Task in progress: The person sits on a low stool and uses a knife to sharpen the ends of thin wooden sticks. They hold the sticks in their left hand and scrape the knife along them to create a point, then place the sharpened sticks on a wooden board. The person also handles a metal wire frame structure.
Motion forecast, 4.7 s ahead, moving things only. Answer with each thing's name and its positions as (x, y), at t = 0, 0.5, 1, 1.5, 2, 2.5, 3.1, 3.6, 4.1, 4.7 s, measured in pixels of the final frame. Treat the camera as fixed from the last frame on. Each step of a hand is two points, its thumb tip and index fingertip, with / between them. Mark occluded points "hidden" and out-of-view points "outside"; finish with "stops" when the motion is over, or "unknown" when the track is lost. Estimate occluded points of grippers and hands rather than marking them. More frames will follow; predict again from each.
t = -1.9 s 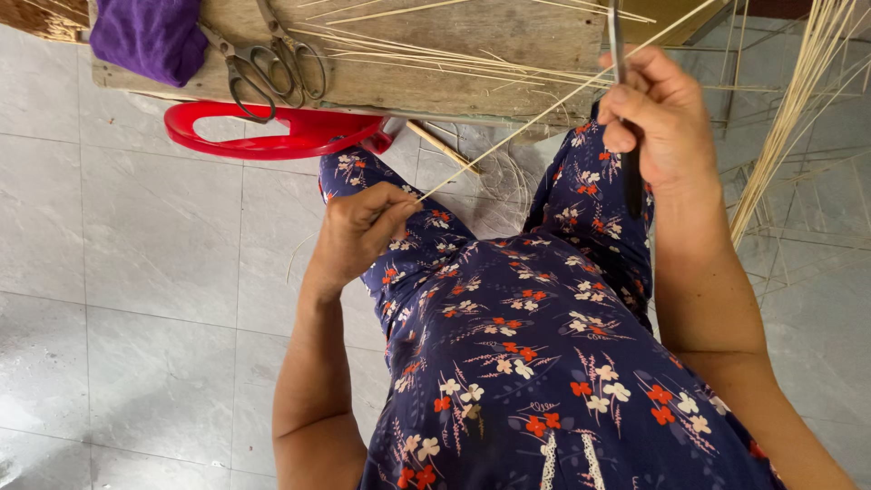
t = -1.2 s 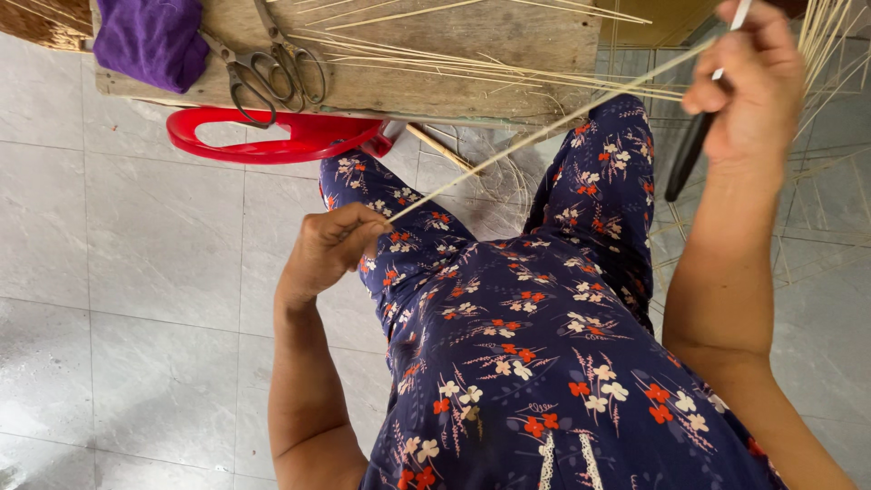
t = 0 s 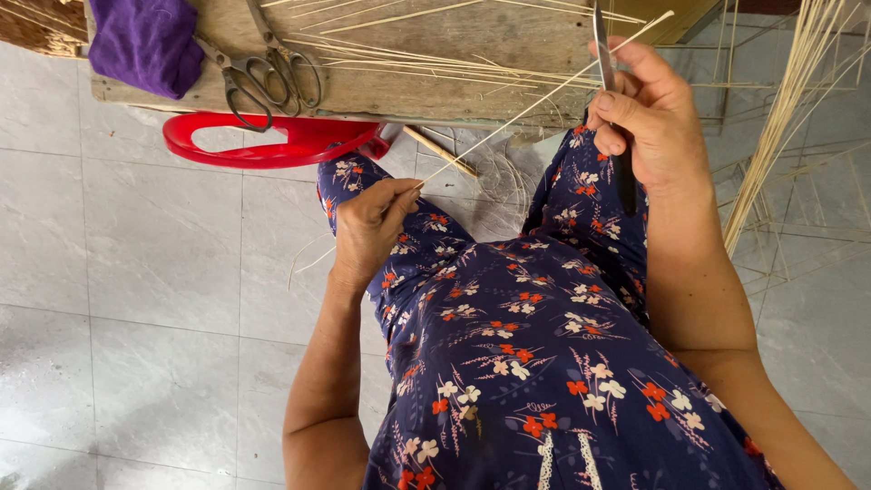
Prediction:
black-handled knife: (612, 106) (638, 91) (621, 120) (540, 150) (603, 110) (520, 168) (557, 138) (613, 99) (703, 84) (516, 178)
thin wooden stick: (483, 142) (474, 149) (296, 126) (492, 98) (589, 53) (552, 73) (549, 87) (558, 95) (558, 84) (538, 90)
left hand: (413, 195)/(414, 184) (404, 198)/(407, 187) (306, 135)/(305, 118) (451, 113)/(455, 103) (431, 135)/(423, 109) (474, 155)/(476, 149) (450, 181)/(450, 174) (422, 199)/(421, 194) (405, 197)/(406, 191) (459, 185)/(467, 180)
right hand: (605, 102)/(610, 50) (626, 79)/(636, 43) (615, 93)/(618, 31) (525, 140)/(506, 81) (597, 100)/(583, 46) (506, 164)/(489, 123) (537, 129)/(528, 103) (599, 87)/(594, 59) (705, 39)/(710, 22) (503, 183)/(478, 140)

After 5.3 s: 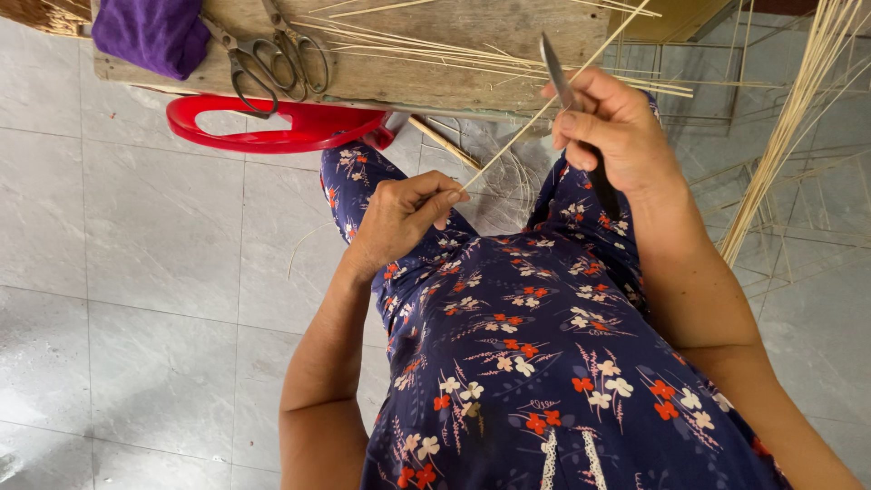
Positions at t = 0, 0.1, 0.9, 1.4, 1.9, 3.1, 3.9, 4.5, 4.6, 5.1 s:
black-handled knife: (580, 125) (589, 119) (676, 94) (572, 152) (551, 190) (547, 189) (543, 189) (543, 189) (544, 189) (560, 187)
thin wooden stick: (555, 98) (556, 100) (548, 133) (426, 55) hidden hidden hidden hidden hidden hidden
thin wooden stick: hidden hidden hidden hidden hidden hidden (463, 49) (490, 48) (482, 51) (465, 42)
left hand: (456, 193)/(462, 196) (453, 195)/(459, 198) (424, 215)/(431, 218) (373, 98)/(370, 96) outside (431, 36)/(435, 31) (446, 50)/(442, 50) (451, 51)/(452, 49) (451, 52)/(451, 49) (456, 46)/(455, 44)
right hand: (562, 117)/(549, 96) (571, 112)/(559, 88) (677, 67)/(676, 51) (564, 155)/(539, 119) (527, 173)/(504, 159) (522, 171)/(503, 158) (519, 172)/(502, 161) (519, 172)/(501, 161) (519, 172)/(501, 162) (533, 162)/(514, 145)

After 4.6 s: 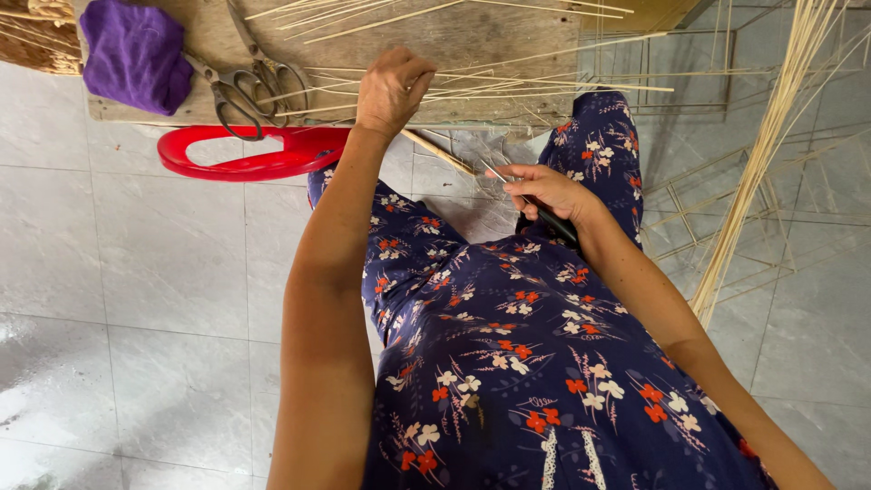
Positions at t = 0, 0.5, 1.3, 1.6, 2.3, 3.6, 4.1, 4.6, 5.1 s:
black-handled knife: (532, 201) (547, 200) (519, 171) (522, 170) (557, 144) (532, 176) (516, 172) (522, 164) (549, 143)
thin wooden stick: (460, 71) (441, 66) (540, 96) (495, 132) (457, 178) (477, 173) (472, 158) (471, 147) (451, 193)
left hand: (430, 74)/(430, 71) (432, 71)/(432, 69) (406, 194)/(411, 185) (452, 180)/(460, 176) (441, 197)/(448, 186) (460, 205)/(471, 197) (443, 189)/(462, 197) (444, 181)/(446, 162) (437, 205)/(453, 213)
right hand: (506, 187)/(488, 176) (518, 177)/(499, 161) (498, 160)/(476, 125) (502, 162)/(488, 125) (535, 134)/(526, 105) (511, 168)/(491, 130) (500, 167)/(480, 127) (500, 155)/(482, 121) (532, 129)/(518, 103)

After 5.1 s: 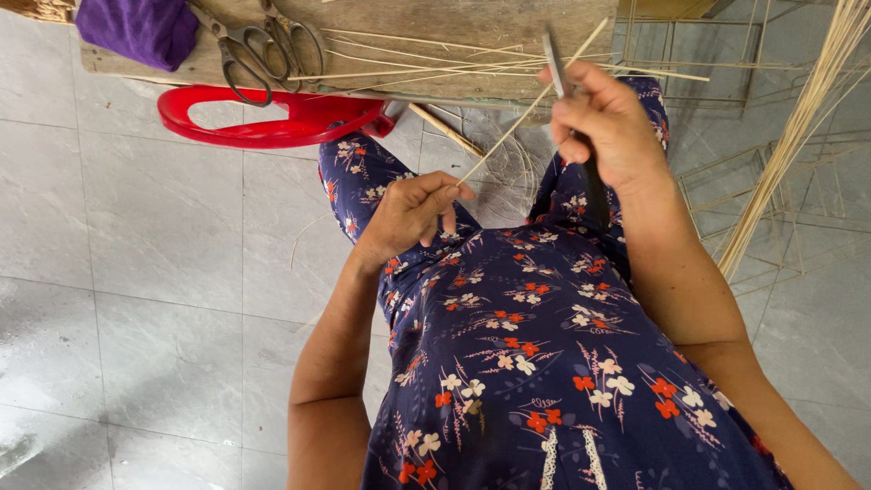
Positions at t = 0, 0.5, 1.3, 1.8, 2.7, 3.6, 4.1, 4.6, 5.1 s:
black-handled knife: (576, 125) (611, 129) (551, 125) (597, 115) (618, 113) (637, 110) (625, 145) (563, 200) (565, 204)
thin wooden stick: (470, 174) (209, 103) (436, 77) (391, 93) (409, 135) (365, 82) (418, 4) hidden hidden
left hand: (454, 186)/(470, 195) (157, 84)/(154, 56) (280, 97)/(262, 58) (259, 124)/(245, 91) (385, 148)/(392, 125) (300, 83)/(305, 51) (342, 2)/outside outside (462, 41)/(457, 30)
right hand: (559, 110)/(546, 81) (601, 105)/(596, 45) (538, 113)/(530, 46) (590, 86)/(587, 25) (631, 58)/(646, 19) (667, 53)/(691, 17) (638, 102)/(641, 69) (547, 170)/(525, 161) (542, 170)/(524, 176)

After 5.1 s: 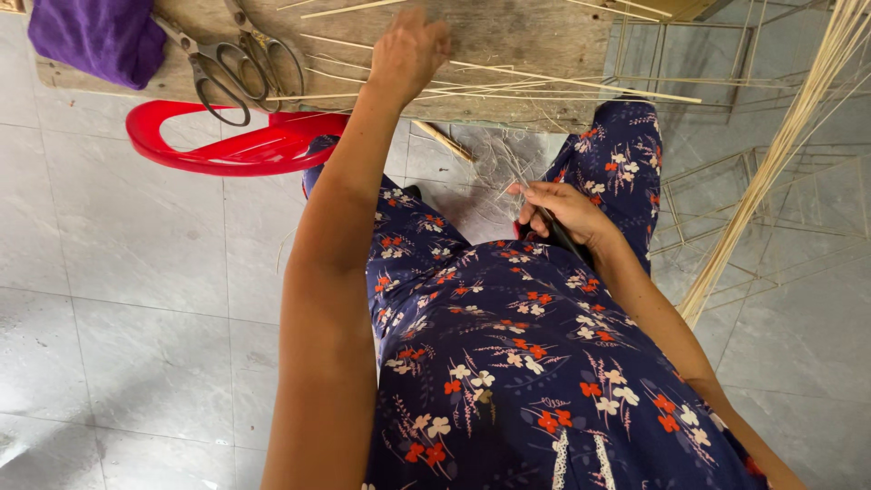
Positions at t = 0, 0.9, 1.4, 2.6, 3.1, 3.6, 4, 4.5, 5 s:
black-handled knife: (551, 220) (552, 214) (659, 103) (552, 200) (537, 218) (533, 217) (533, 218) (526, 217) (541, 210)
thin wooden stick: (497, 71) (446, 31) (534, 112) (437, 166) (458, 184) (459, 184) (459, 185) (466, 183) (488, 160)
left hand: (448, 55)/(443, 45) (426, 38)/(421, 36) (417, 176)/(417, 167) (476, 141)/(481, 116) (491, 149)/(487, 128) (493, 150)/(485, 134) (490, 146)/(484, 133) (488, 148)/(485, 131) (498, 151)/(492, 129)
right hand: (529, 187)/(511, 191) (534, 179)/(512, 184) (662, 82)/(681, 6) (567, 174)/(530, 88) (545, 196)/(516, 108) (541, 197)/(518, 111) (536, 200)/(518, 113) (532, 200)/(515, 116) (551, 187)/(535, 102)

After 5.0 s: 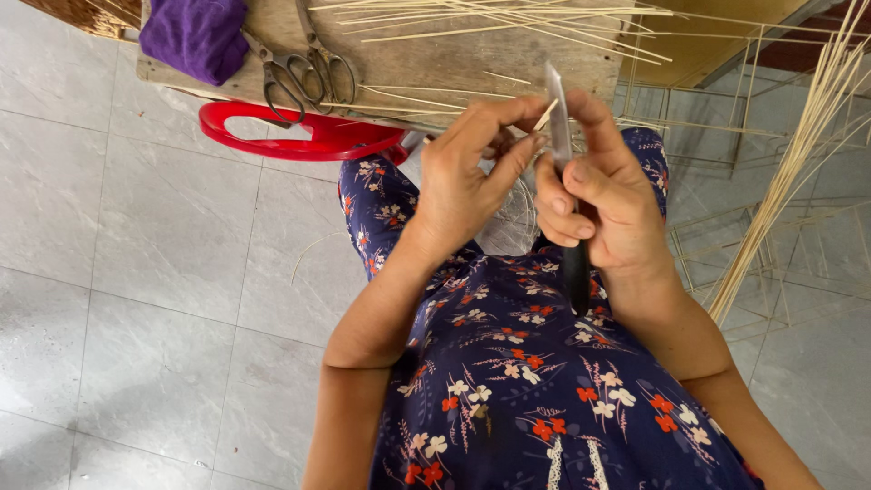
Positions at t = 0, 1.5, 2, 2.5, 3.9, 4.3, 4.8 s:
black-handled knife: (568, 188) (558, 158) (533, 181) (551, 169) (565, 154) (562, 149) (551, 147)
thin wooden stick: (524, 143) (489, 115) (506, 101) (516, 102) (547, 83) (543, 88) (534, 85)
left hand: (532, 138)/(530, 115) (562, 61)/(553, 54) unknown
right hand: (578, 165)/(569, 95) (550, 121)/(533, 80) (517, 141)/(504, 111) (538, 126)/(526, 95) (569, 114)/(555, 81) (567, 108)/(549, 85) (552, 110)/(539, 84)

